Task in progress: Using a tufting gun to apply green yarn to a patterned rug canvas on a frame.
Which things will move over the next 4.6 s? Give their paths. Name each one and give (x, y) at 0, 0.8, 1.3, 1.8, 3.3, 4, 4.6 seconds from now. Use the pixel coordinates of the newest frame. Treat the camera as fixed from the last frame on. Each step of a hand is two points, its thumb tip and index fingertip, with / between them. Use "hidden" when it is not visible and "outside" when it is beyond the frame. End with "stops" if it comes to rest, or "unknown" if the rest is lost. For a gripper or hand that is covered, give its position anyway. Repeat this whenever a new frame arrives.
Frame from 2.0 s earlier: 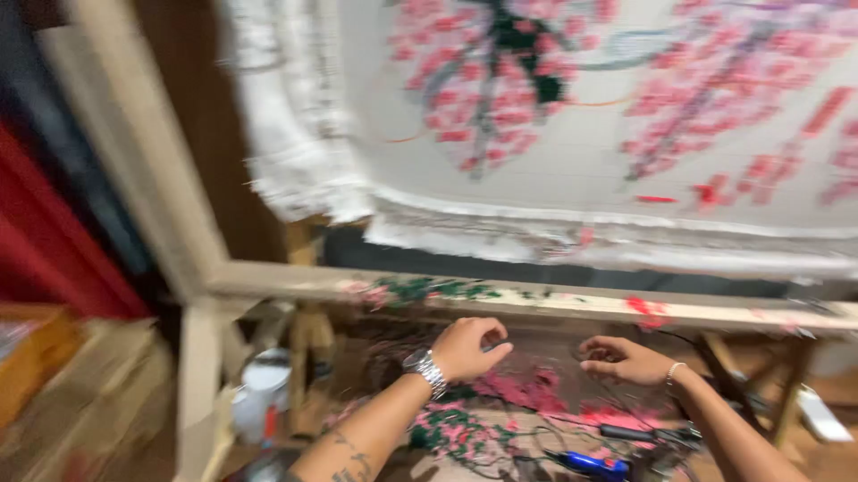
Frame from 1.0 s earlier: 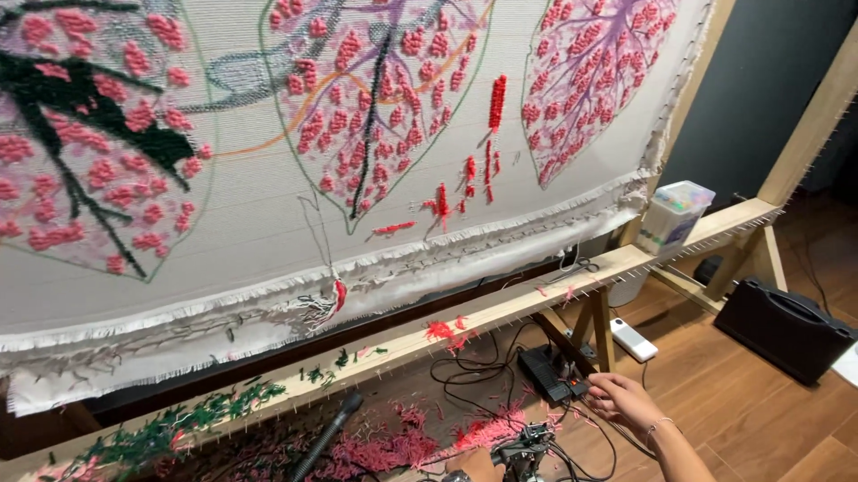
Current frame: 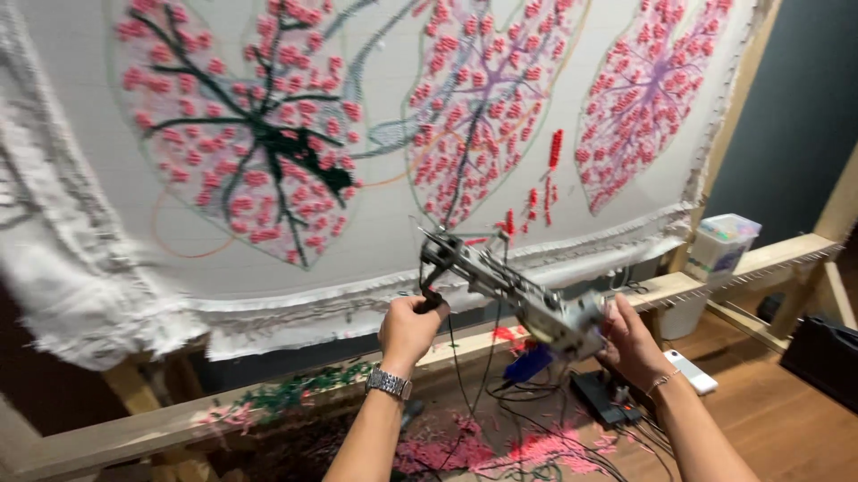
silver and blue tufting gun: (526, 305) (501, 248) (513, 253) (539, 233) (512, 251) (510, 254) (499, 267)
dark green yarn strand: (456, 361) (456, 361) (445, 320) (467, 347) (437, 354) (448, 346) (448, 346)
left hand: (448, 309)/(438, 311) (432, 281)/(422, 279) (360, 280)/(440, 270) (432, 352)/(477, 353) (449, 354)/(456, 355) (382, 336)/(395, 294) (314, 323)/(391, 290)
right hand: (617, 298)/(584, 308) (543, 288)/(537, 292) (549, 292)/(534, 292) (563, 276)/(549, 276) (545, 282)/(527, 282) (555, 283)/(530, 288) (553, 287)/(521, 297)

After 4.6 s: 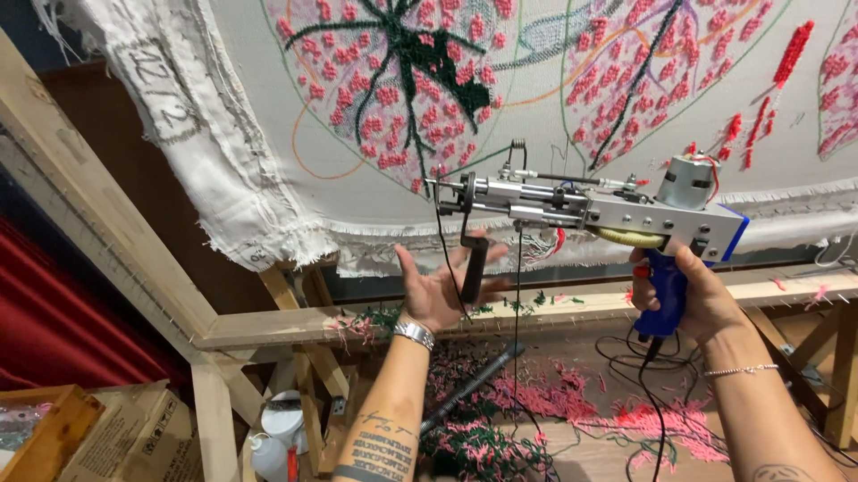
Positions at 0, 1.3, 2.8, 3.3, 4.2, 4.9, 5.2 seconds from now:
silver and blue tufting gun: (617, 217) (658, 200) (662, 203) (641, 216) (667, 211) (689, 131) (496, 82)
dark green yarn strand: (517, 301) (522, 316) (497, 334) (522, 316) (500, 364) (521, 348) (557, 314)
left hand: (393, 253)/(478, 229) (470, 270)/(519, 313) (463, 299)/(484, 347) (514, 283)/(516, 246) (524, 240)/(535, 276) (507, 188)/(510, 224) (375, 164)/(379, 198)
right hand: (689, 251)/(638, 257) (733, 242)/(674, 245) (739, 245)/(683, 247) (711, 252)/(660, 257) (778, 279)/(708, 290) (569, 431)/(599, 443) (842, 426)/outside

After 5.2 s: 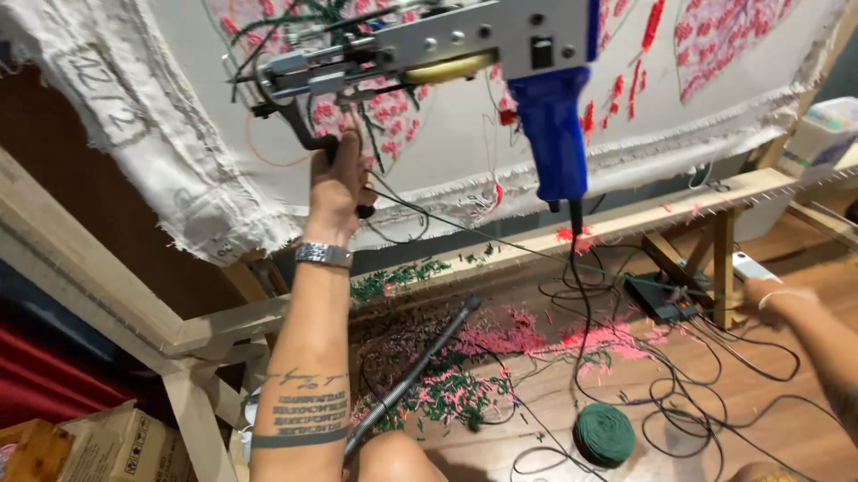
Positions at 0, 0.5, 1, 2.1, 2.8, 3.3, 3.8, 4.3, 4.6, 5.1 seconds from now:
silver and blue tufting gun: (449, 47) (489, 101) (505, 113) (526, 118) (537, 111) (551, 121) (551, 119) (551, 114) (542, 121) (569, 127)
dark green yarn strand: (516, 250) (564, 260) (631, 223) (447, 263) (442, 228) (432, 228) (435, 227) (421, 235) (420, 240) (436, 246)
left hand: (349, 128)/(355, 161) (388, 155)/(389, 188) (405, 158)/(400, 188) (429, 168)/(433, 202) (429, 149)/(451, 172) (430, 145)/(449, 165) (437, 149)/(454, 188) (436, 154)/(453, 165) (433, 155)/(450, 171) (454, 161)/(466, 173)

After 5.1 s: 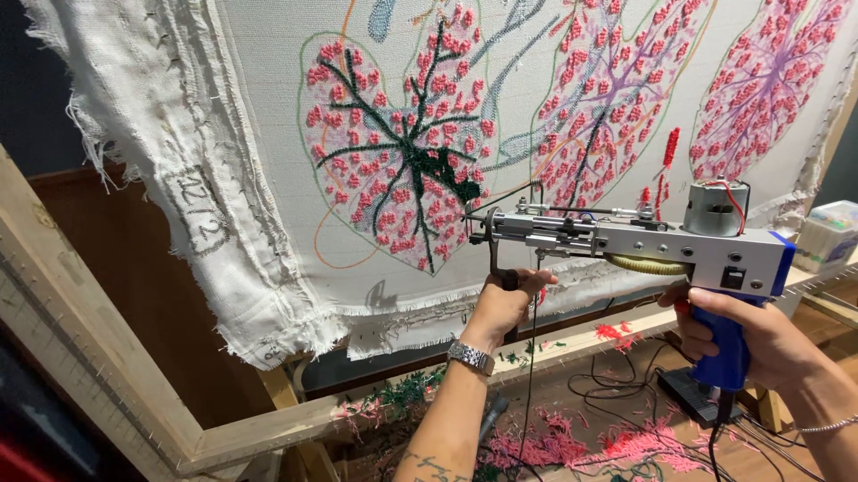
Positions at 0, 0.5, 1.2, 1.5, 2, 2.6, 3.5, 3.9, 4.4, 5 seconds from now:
silver and blue tufting gun: (650, 246) (650, 248) (615, 236) (586, 229) (563, 230) (530, 241) (560, 261) (551, 258) (525, 248) (501, 250)
dark green yarn strand: (532, 348) (541, 334) (521, 327) (497, 322) (484, 319) (474, 322) (473, 333) (486, 335) (477, 324) (474, 319)
left hand: (547, 271)/(554, 281) (552, 269)/(549, 279) (534, 246)/(525, 261) (508, 236)/(501, 253) (492, 239)/(485, 259) (474, 236)/(472, 249) (486, 256)/(487, 259) (486, 257)/(482, 263) (473, 245)/(469, 249) (450, 241)/(428, 220)
right hand: (697, 294)/(671, 308) (686, 299)/(678, 309) (641, 302)/(634, 296) (609, 298)/(601, 286) (584, 297)/(576, 284) (536, 304)/(536, 295) (577, 330)/(575, 314) (568, 329)/(560, 313) (534, 313)/(531, 303) (502, 315)/(498, 309)

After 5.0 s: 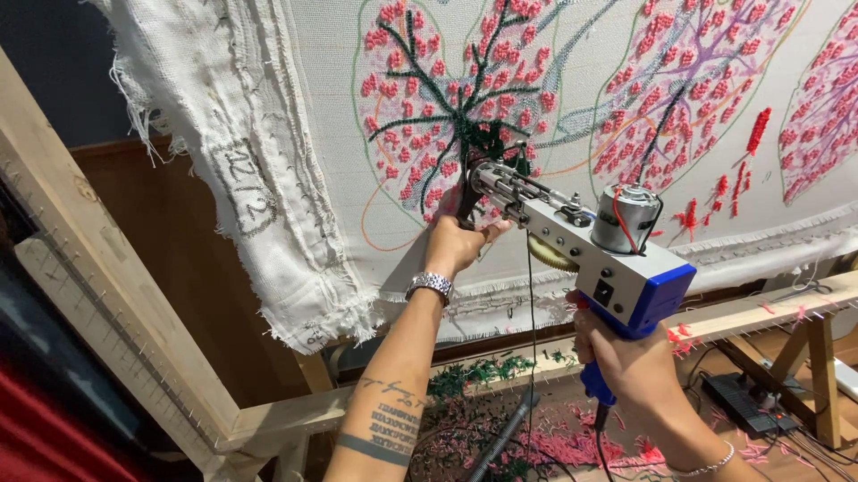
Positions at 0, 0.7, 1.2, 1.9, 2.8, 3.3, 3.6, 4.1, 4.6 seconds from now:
silver and blue tufting gun: (574, 241) (573, 236) (586, 244) (578, 232) (580, 232) (577, 224) (580, 220) (627, 222) (672, 227)
dark green yarn strand: (532, 315) (523, 312) (527, 314) hidden (525, 303) (549, 296) (565, 292) (518, 293) (549, 307)
left hand: (509, 229)/(483, 205) (498, 222)/(466, 186) (510, 224)/(483, 190) (506, 213)/(471, 180) (507, 213)/(483, 213) (505, 203)/(476, 208) (503, 203)/(486, 215) (519, 226)/(532, 220) (561, 229)/(573, 235)
right hand: (580, 316)/(574, 309) (583, 299)/(576, 297) (604, 286)/(583, 300) (588, 278)/(571, 295) (591, 276)/(575, 291) (592, 267)/(577, 289) (595, 265)/(578, 287) (671, 271)/(631, 278) (741, 285)/(678, 278)

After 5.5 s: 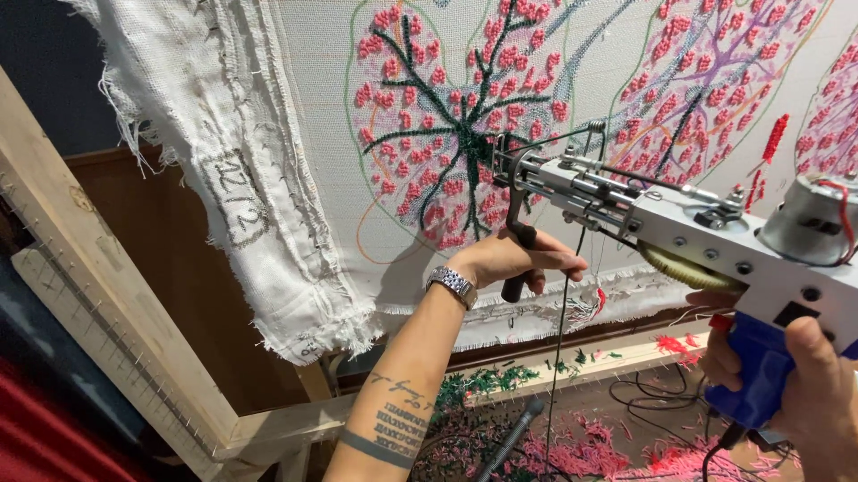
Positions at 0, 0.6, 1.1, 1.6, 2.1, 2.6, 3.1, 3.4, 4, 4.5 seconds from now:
silver and blue tufting gun: (711, 250) (663, 229) (632, 225) (592, 226) (589, 225) (612, 220) (686, 240) (694, 239) (667, 230) (624, 218)
dark green yarn strand: (560, 328) (551, 324) (543, 321) (531, 318) (523, 293) (583, 330) (555, 322) (567, 331) (555, 326) (551, 316)
left hand: (572, 260)/(580, 265) (560, 248)/(573, 252) (551, 229)/(557, 240) (522, 214)/(526, 224) (517, 210)/(521, 218) (526, 206)/(533, 215) (561, 239)/(578, 246) (578, 251)/(587, 261) (570, 253)/(577, 259) (551, 213)/(551, 222)
right hand: (803, 323)/(706, 315) (740, 283)/(686, 284) (683, 271)/(648, 279) (598, 284)/(597, 297) (610, 274)/(594, 291) (649, 275)/(622, 284) (782, 307)/(692, 300) (797, 305)/(709, 295) (742, 286)/(688, 292) (650, 263)/(642, 276)

